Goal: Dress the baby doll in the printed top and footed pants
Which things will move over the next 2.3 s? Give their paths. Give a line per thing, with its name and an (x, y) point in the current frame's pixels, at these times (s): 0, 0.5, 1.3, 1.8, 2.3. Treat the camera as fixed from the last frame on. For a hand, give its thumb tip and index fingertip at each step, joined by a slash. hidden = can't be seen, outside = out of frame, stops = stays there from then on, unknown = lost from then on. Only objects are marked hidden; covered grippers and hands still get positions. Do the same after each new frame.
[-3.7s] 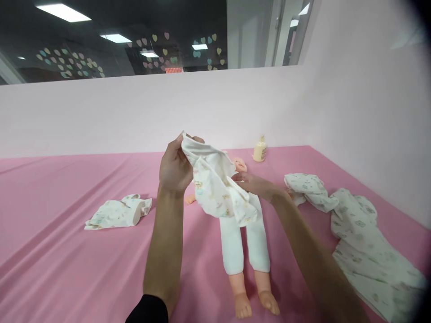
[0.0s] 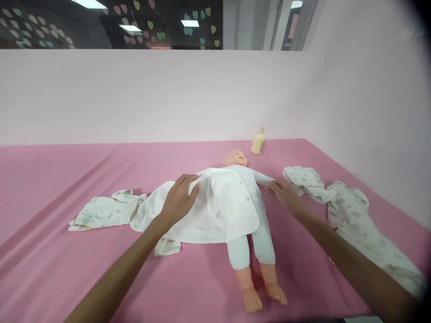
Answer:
white printed baby top: (202, 208) (195, 208) (193, 207) (192, 207) (195, 205)
baby doll with white cloth body: (253, 211) (253, 211) (253, 211) (253, 211) (256, 197)
left hand: (196, 184)/(198, 178) (228, 181)/(225, 175) (227, 182)/(225, 174) (228, 183)/(225, 173) (222, 190)/(219, 180)

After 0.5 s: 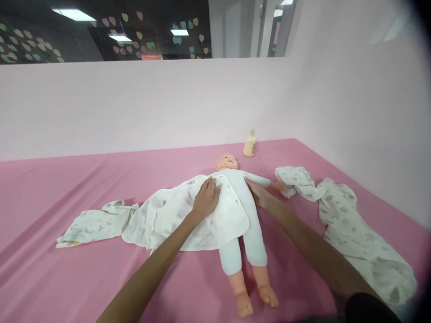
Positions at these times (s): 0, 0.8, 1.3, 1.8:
left hand: (220, 186)/(218, 180) (219, 187)/(217, 178) (220, 188)/(217, 178) (214, 195)/(211, 185)

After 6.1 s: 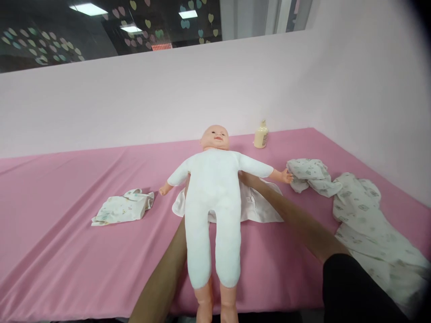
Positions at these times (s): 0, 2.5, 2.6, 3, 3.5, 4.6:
white printed baby top: (253, 205) (253, 205) (253, 205) (205, 204) (210, 205) (201, 198)

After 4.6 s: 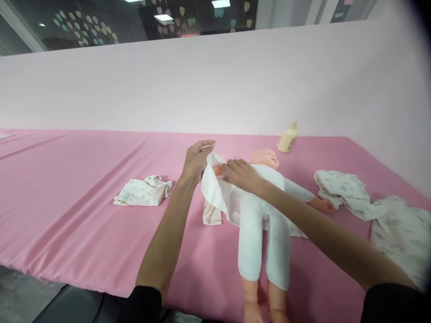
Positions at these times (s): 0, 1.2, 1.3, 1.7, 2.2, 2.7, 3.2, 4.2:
white printed baby top: (221, 195) (239, 193) (236, 194) (232, 196) (235, 193) (243, 187) (291, 209) (288, 210)
left hand: (215, 146)/(215, 143) (259, 156)/(259, 154) (256, 159)/(254, 158) (256, 175)/(243, 169) (252, 166)/(253, 160) (269, 162)/(272, 161) (290, 185)/(295, 181) (303, 184)/(300, 175)

